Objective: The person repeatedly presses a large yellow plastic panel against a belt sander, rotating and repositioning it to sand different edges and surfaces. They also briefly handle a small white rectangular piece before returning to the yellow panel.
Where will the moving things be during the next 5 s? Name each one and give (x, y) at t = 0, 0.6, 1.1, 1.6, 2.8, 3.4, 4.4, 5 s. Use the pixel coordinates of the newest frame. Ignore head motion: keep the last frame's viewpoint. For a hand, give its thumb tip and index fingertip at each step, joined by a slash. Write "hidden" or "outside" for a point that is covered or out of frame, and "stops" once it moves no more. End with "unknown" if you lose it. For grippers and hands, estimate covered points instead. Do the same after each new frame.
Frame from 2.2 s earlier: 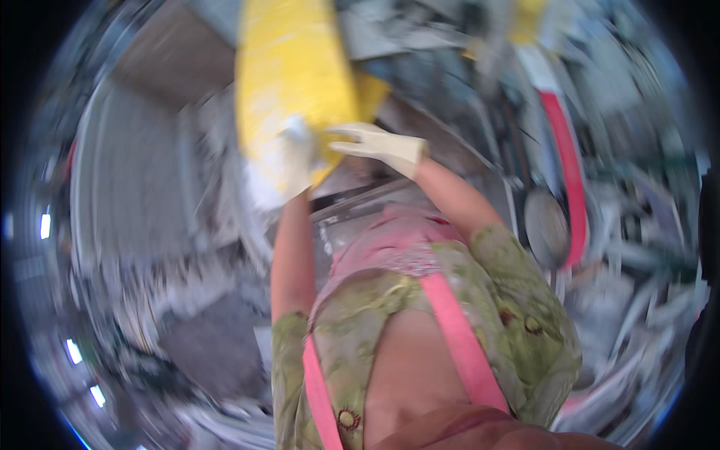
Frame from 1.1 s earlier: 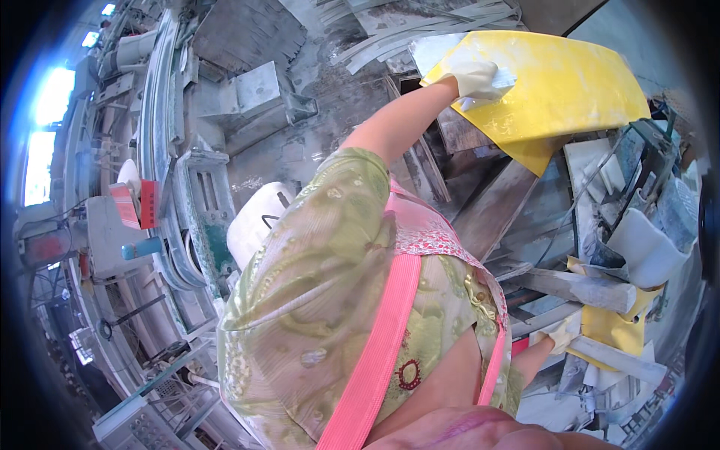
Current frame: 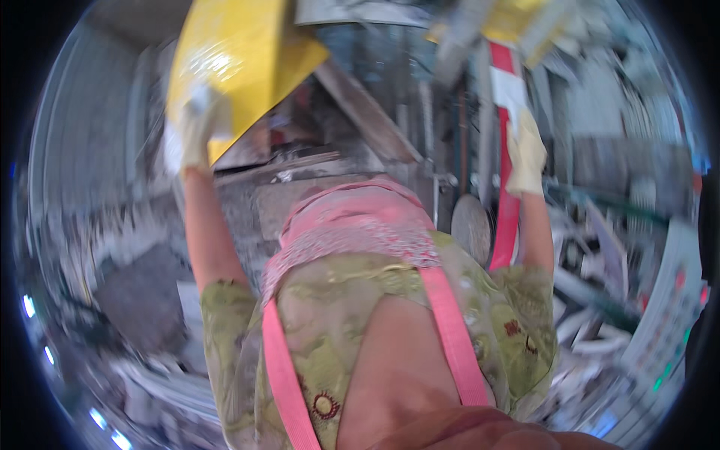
small white stone tile: (212, 111) (216, 105) (218, 90) (216, 87) (206, 102) (195, 108) (204, 99) (204, 94)
small white stone tile: (509, 92) (506, 89) (518, 66) (255, 79) (226, 109) (217, 114) (222, 109) (211, 106)
small white stone tile: hidden hidden hidden hidden (505, 51) hidden (511, 108) (246, 77)
left hand: (219, 97)/(200, 99) (228, 101)/(208, 101) (229, 96)/(219, 97) (238, 90)/(224, 95) (226, 102)/(203, 101) (219, 108)/(200, 103) (223, 102)/(201, 101) (221, 91)/(212, 82)
right hand: (512, 124)/(523, 110) (500, 93)/(506, 78) (514, 76)/(525, 72) (258, 73)/(263, 70) (437, 63)/(441, 56) (484, 43)/(506, 45) (506, 114)/(513, 109) (226, 86)/(232, 86)

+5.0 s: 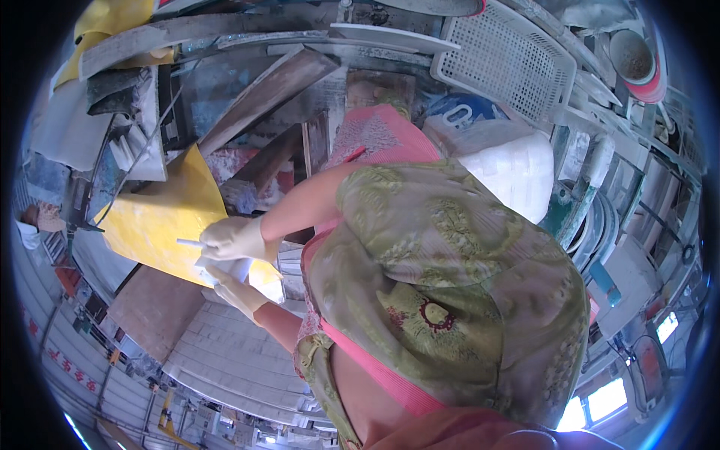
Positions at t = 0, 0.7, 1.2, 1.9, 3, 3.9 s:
small white stone tile: (216, 271) (228, 261) (228, 259) (229, 256) (238, 258) (236, 255)
small white stone tile: (196, 244) (218, 261) (212, 273) (214, 270) (223, 275) (219, 269)
left hand: (213, 259)/(209, 262) (209, 268)/(228, 267) (223, 244)/(234, 267) (230, 241)/(235, 276) (244, 246)/(255, 279) (238, 255)/(241, 268)
right hand: (205, 258)/(209, 248) (260, 253)/(223, 232) (252, 250)/(222, 235) (203, 248)/(197, 266) (209, 275)/(216, 268) (189, 210)/(188, 207)

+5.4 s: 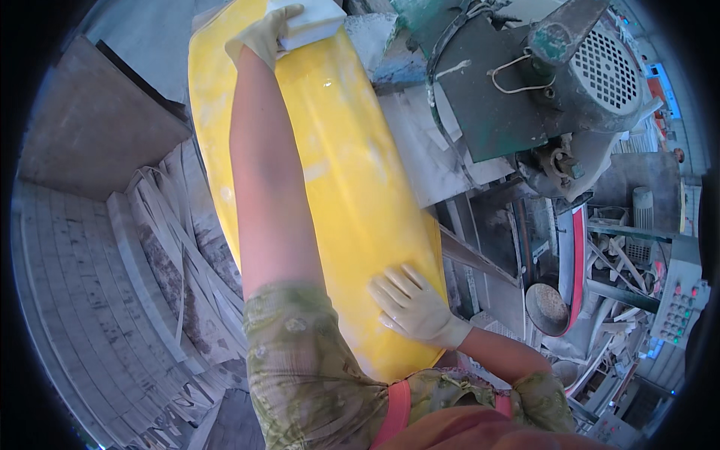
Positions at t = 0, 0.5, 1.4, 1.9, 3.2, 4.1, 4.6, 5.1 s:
small white stone tile: (312, 29) (306, 27) (305, 26) (284, 30) (295, 36) hidden hidden hidden
small white stone tile: (311, 24) (305, 20) (304, 18) (284, 23) (290, 27) hidden hidden hidden
small white stone tile: (309, 17) (304, 15) (302, 13) (283, 18) (284, 20) hidden hidden hidden
left hand: (285, 8)/(292, 20) (284, 11)/(257, 13) (307, 28)/(281, 7) (349, 22)/outside (269, 19)/(240, 25) unknown
right hand: (382, 318)/(374, 288) (384, 314)/(375, 284) (385, 311)/(377, 283) (385, 313)/(375, 283) (384, 313)/(374, 282) (410, 292)/(402, 267) unknown

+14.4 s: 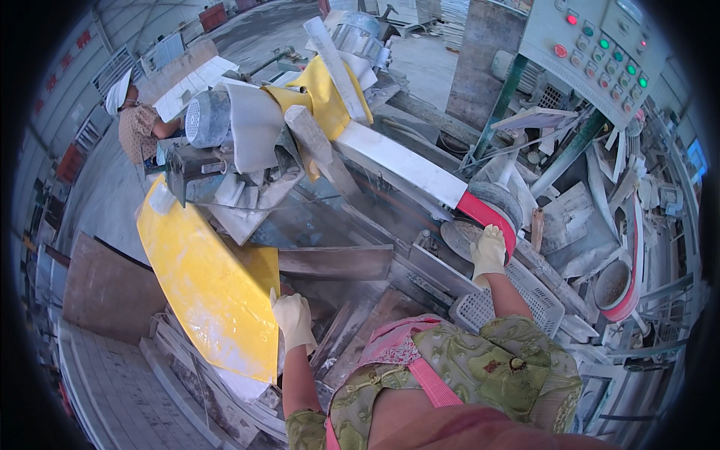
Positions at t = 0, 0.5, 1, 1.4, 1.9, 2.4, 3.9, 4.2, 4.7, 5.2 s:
right hand: (474, 244)/(492, 225) (460, 231)/(469, 211) (436, 226)/(442, 197) (434, 228)/(446, 200) (436, 230)/(448, 203) (437, 233)/(450, 204) (447, 236)/(457, 210) (450, 235)/(459, 211) (467, 239)/(472, 215) (474, 229)/(474, 197)

